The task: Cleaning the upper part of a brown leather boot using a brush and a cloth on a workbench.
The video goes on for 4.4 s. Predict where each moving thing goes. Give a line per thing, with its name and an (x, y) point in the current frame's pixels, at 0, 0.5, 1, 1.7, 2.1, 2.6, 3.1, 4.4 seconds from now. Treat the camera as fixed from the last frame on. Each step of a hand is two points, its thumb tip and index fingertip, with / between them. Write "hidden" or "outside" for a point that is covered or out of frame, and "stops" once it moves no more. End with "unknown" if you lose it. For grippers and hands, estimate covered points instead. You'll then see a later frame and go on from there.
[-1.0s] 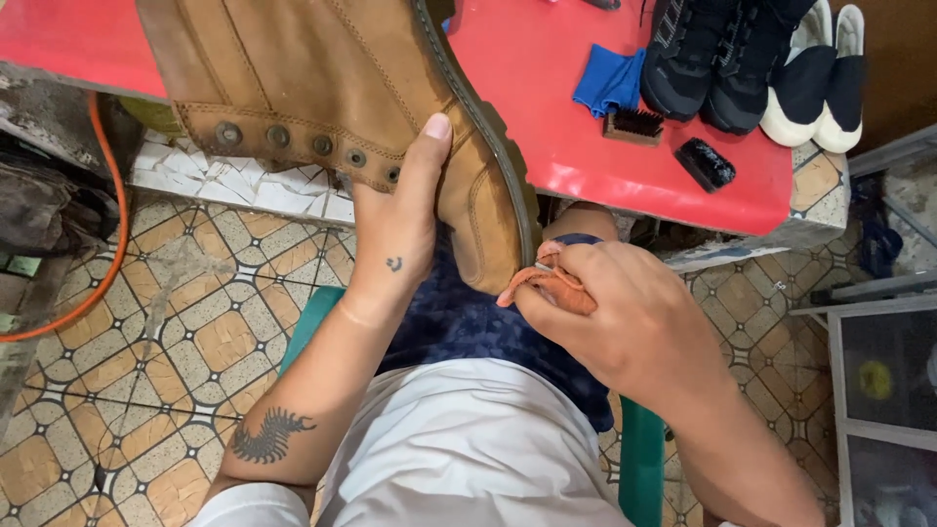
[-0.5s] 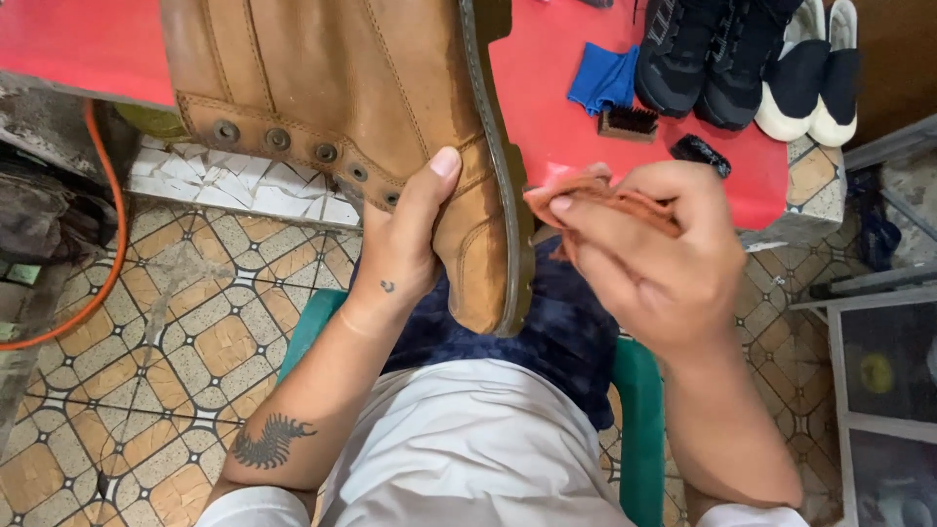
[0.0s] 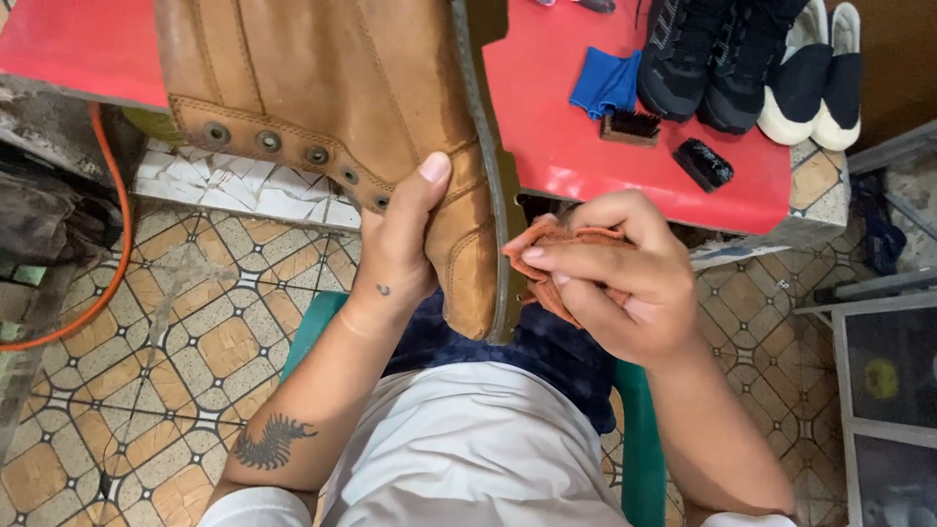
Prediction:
brown leather boot: (373, 114) (374, 116) (389, 121) (383, 124) (396, 122) (371, 111) (346, 100) (359, 109)
orange cloth: (559, 263) (581, 264) (572, 266) (582, 264) (586, 254) (564, 279) (538, 311) (548, 295)
left hand: (433, 158)/(437, 115) (434, 166)/(433, 118) (457, 182)/(454, 128) (456, 185)/(450, 130) (467, 190)/(461, 133) (438, 161)/(437, 114) (400, 124)/(419, 103) (434, 140)/(413, 95)
right hand: (557, 257)/(536, 260) (588, 247)/(567, 242) (555, 235)/(544, 227) (595, 241)/(576, 235) (601, 232)/(577, 222) (574, 261)/(549, 256) (522, 343)/(497, 335) (546, 263)/(530, 262)

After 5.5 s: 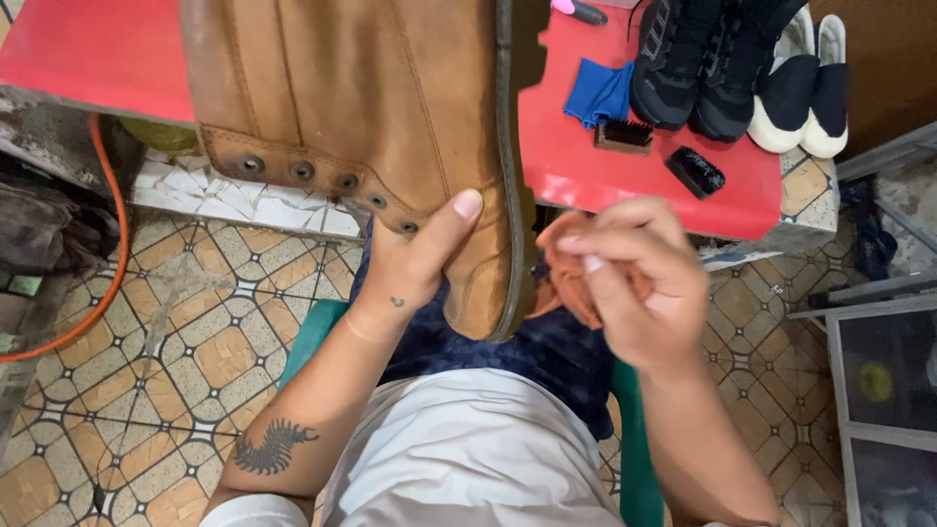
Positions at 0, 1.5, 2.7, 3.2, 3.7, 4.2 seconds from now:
brown leather boot: (392, 129) (436, 114) (445, 106) (478, 80) (488, 49) (499, 45)
orange cloth: (574, 271) (577, 145) (574, 121) stops
left hand: (467, 196)/(461, 153) (481, 208)/(472, 154) (483, 136)/(455, 127) (524, 85)/(491, 101) (529, 58)/(503, 68) (526, 68)/(486, 64)
right hand: (591, 249)/(578, 247) (600, 139)/(562, 129) (521, 161)/(533, 123) (520, 164)/(541, 119) (521, 159)/(543, 118) (523, 151)/(543, 114)

